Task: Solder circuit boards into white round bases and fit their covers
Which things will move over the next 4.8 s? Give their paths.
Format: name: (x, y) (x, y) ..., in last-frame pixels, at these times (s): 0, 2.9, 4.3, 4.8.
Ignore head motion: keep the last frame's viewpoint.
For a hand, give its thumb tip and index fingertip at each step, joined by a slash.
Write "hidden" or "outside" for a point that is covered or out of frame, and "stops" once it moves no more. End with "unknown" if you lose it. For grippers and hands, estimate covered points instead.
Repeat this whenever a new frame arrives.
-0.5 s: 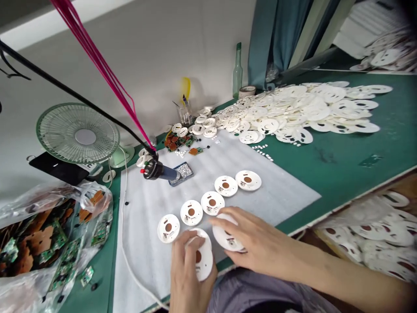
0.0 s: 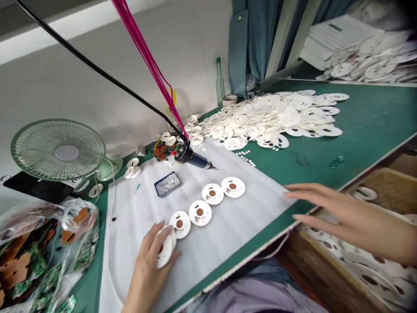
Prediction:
open white round base: hidden outside (150, 271) (174, 246)
left hand: (172, 247)/(169, 230) outside (145, 288)/(171, 239) (167, 258)/(176, 222)

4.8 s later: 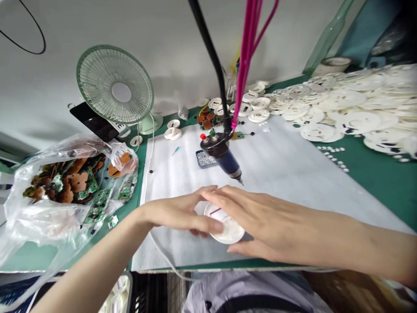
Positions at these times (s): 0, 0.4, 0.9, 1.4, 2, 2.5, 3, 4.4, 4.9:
open white round base: (224, 223) (224, 227) (272, 201) (252, 193) (284, 184) (293, 180) (271, 239) (290, 219) (316, 191)
open white round base: hidden hidden (225, 227) (219, 206) (186, 214) (189, 209) (215, 255) (185, 250) (192, 242)
left hand: (224, 235)/(223, 199) (231, 242)/(213, 200) (225, 236)/(199, 193) (224, 214)/(215, 178) (194, 215)/(185, 185) (202, 209)/(191, 179) (222, 250)/(213, 217) (193, 252)/(179, 222) (195, 246)/(185, 219)
right hand: (234, 246)/(205, 196) (236, 237)/(198, 203) (268, 220)/(245, 178) (254, 211)/(231, 174) (283, 204)/(264, 166) (294, 200)/(278, 160) (274, 250)/(259, 213) (298, 241)/(289, 204) (316, 203)/(316, 178)

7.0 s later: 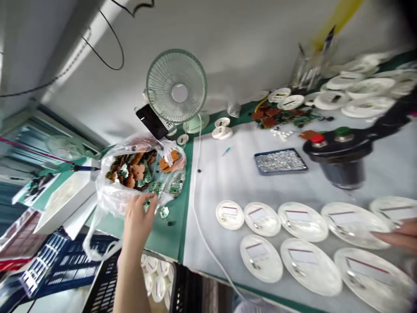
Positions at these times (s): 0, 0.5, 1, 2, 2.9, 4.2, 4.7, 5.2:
panel of circuit boards: hidden hidden (239, 229) (370, 274) outside outside outside outside
left hand: (155, 197)/(153, 196) (138, 172)/(133, 166) (166, 202)/(152, 183) (279, 247)/(266, 230) outside outside unknown

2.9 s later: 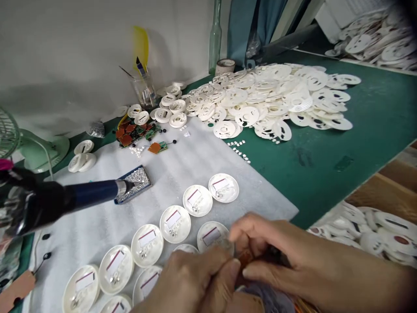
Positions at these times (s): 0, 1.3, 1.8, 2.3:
panel of circuit boards: (242, 259) (224, 225) (212, 252) (197, 289)
small circuit board: hidden (239, 221) (239, 258) (202, 205)
left hand: (231, 259)/(234, 291) (234, 193)/(225, 207) unknown
right hand: (257, 268)/(237, 251) (247, 189)/(230, 180) (246, 268)/(227, 262) (214, 210)/(199, 197)

